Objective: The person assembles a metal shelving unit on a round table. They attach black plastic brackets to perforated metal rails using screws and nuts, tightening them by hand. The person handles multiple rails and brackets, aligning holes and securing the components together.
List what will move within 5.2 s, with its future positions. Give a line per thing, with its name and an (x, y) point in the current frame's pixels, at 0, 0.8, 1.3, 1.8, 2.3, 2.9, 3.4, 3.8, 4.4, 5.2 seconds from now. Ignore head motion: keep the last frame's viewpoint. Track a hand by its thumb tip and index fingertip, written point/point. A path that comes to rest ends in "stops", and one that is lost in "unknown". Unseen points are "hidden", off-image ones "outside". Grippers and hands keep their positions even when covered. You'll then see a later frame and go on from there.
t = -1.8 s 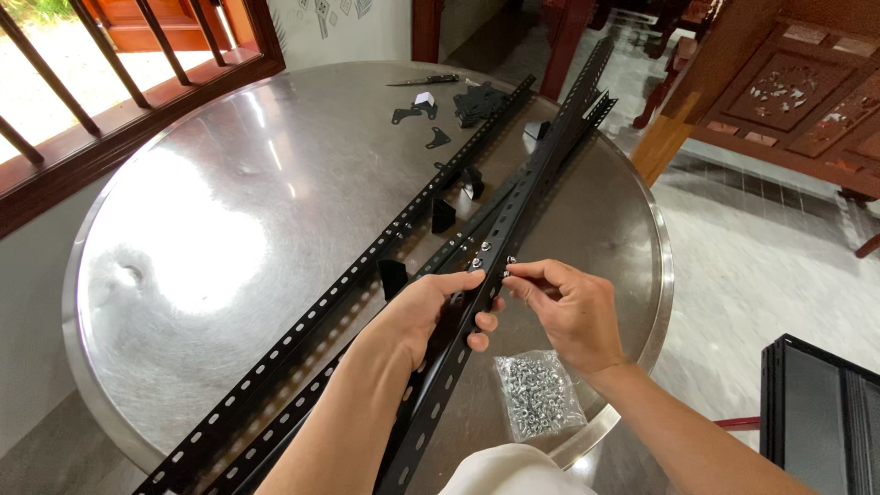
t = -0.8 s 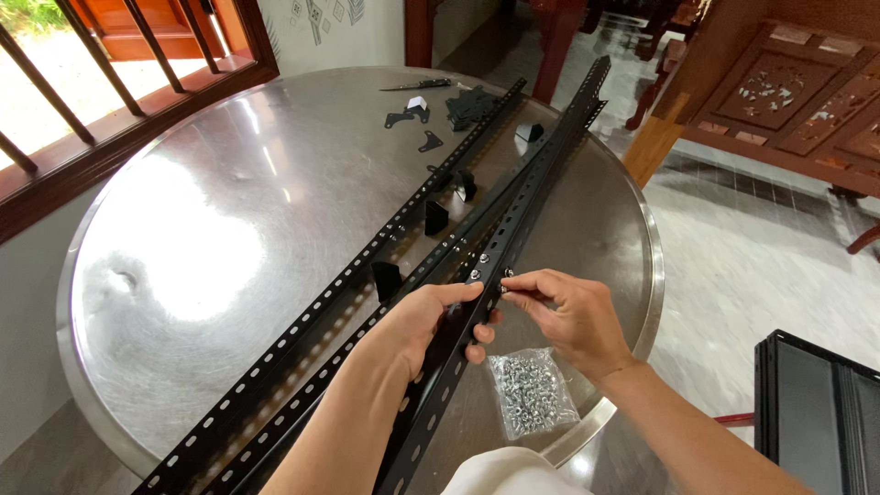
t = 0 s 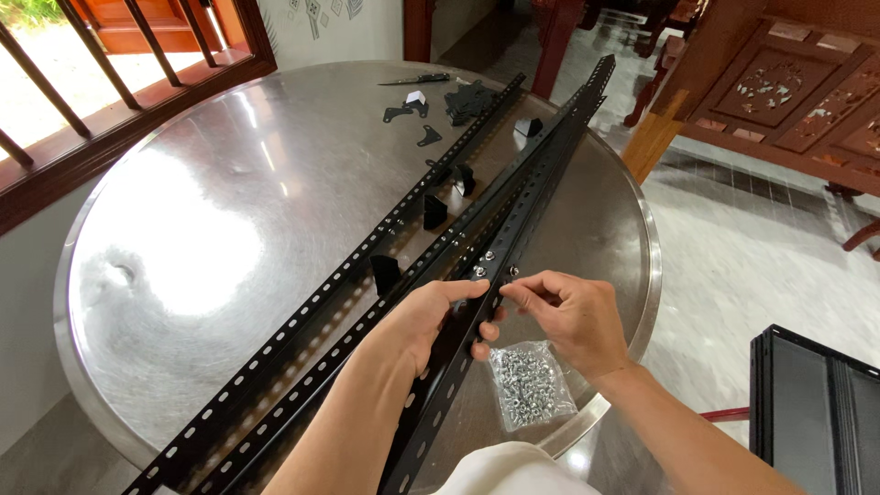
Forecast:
black perforated metal rail: (494, 276) (492, 276) (498, 280) (524, 288) (533, 280) (527, 296) (513, 299) (499, 300) (509, 287) (509, 287)
clear bag of screws and nuts: (529, 385) (529, 385) (529, 385) (529, 385) (529, 385) (529, 385) (529, 385) (529, 385) (529, 385) (564, 349)
left hand: (482, 282)/(496, 298) (480, 279)/(492, 301) (490, 285)/(501, 306) (516, 294)/(526, 317) (528, 284)/(538, 304) (529, 321)/(520, 306) (466, 394)/(431, 373) (438, 384)/(430, 388) (397, 343)/(387, 352) (390, 349)/(377, 358)
right hand: (514, 292)/(511, 286) (533, 307)/(519, 305) (523, 302)/(521, 298) (541, 305)/(546, 301) (551, 296)/(557, 301) (544, 273)/(531, 302) (515, 282)/(512, 296) (500, 280)/(501, 294) (524, 323)/(531, 310) (592, 329)/(596, 330)

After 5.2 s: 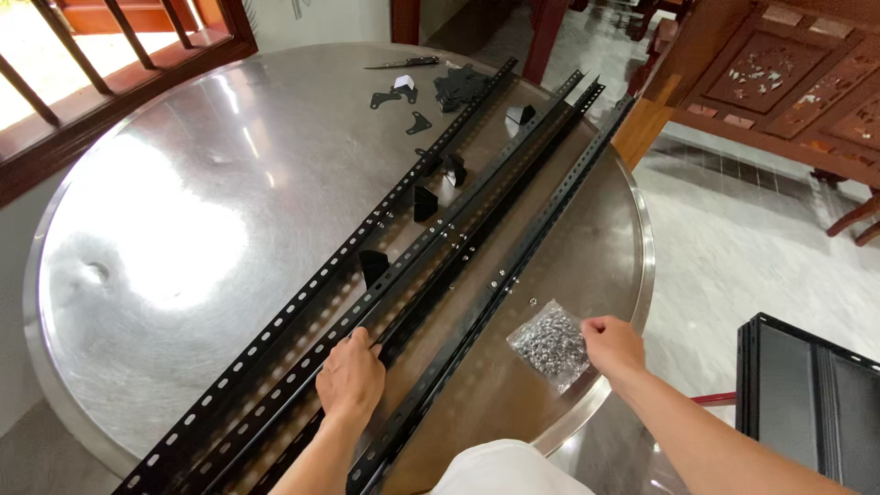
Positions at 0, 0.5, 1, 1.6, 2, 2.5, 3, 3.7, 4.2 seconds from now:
black plastic corner cap: (425, 203) (425, 203) (425, 203) (425, 203) (425, 203) (425, 203) (425, 203) (428, 199) (482, 109)
black plastic corner cap: (454, 169) (454, 169) (454, 169) (454, 169) (454, 169) (454, 169) (454, 169) (440, 185) (482, 107)
black plastic corner cap: (520, 118) (520, 118) (520, 118) (520, 118) (520, 118) (520, 118) (520, 118) (467, 146) (465, 148)
left hand: (377, 345)/(364, 354) (373, 355)/(364, 358) (256, 384)/(238, 359) (381, 301)/(358, 276) (468, 276)/(441, 252) (517, 197)/(491, 184) (412, 183)/(388, 192) (418, 218)/(402, 226) (463, 141)/(449, 147)
right hand: (582, 324)/(585, 325) (517, 308)/(522, 293) (480, 323)/(485, 308) (507, 305)/(503, 296) (568, 256)/(558, 252) (597, 161)/(584, 160) (558, 107)/(548, 99) (463, 122)/(466, 135) (457, 123)/(452, 146)

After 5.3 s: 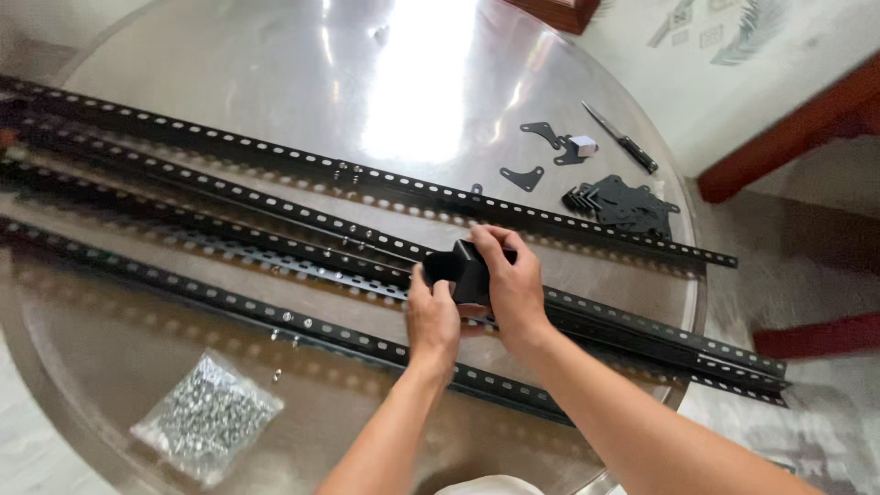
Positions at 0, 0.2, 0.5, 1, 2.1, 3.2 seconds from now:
black plastic corner cap: (440, 271) (460, 288) (501, 322) (538, 317) (519, 316) (503, 355)
black plastic corner cap: (457, 267) (491, 281) (547, 300) (602, 282) (575, 276) (553, 321)
black plastic corner cap: (469, 265) (506, 280) (564, 304) (629, 288) (596, 278) (572, 323)
black plastic corner cap: (474, 281) (502, 274) (521, 294) (566, 276) (552, 279) (541, 315)
stack of flat black corner plates: (626, 208) (626, 208) (626, 208) (607, 223) (604, 211) (617, 286)
left hand: (442, 279)/(440, 267) (428, 273)/(470, 269) (480, 292)/(495, 271) (515, 285)/(530, 266) (501, 284)/(517, 268) (484, 323)/(492, 299)
right hand: (480, 229)/(474, 233) (487, 254)/(486, 252) (549, 264)/(516, 243) (597, 227)/(649, 223) (607, 203)/(643, 212) (631, 280)/(626, 257)

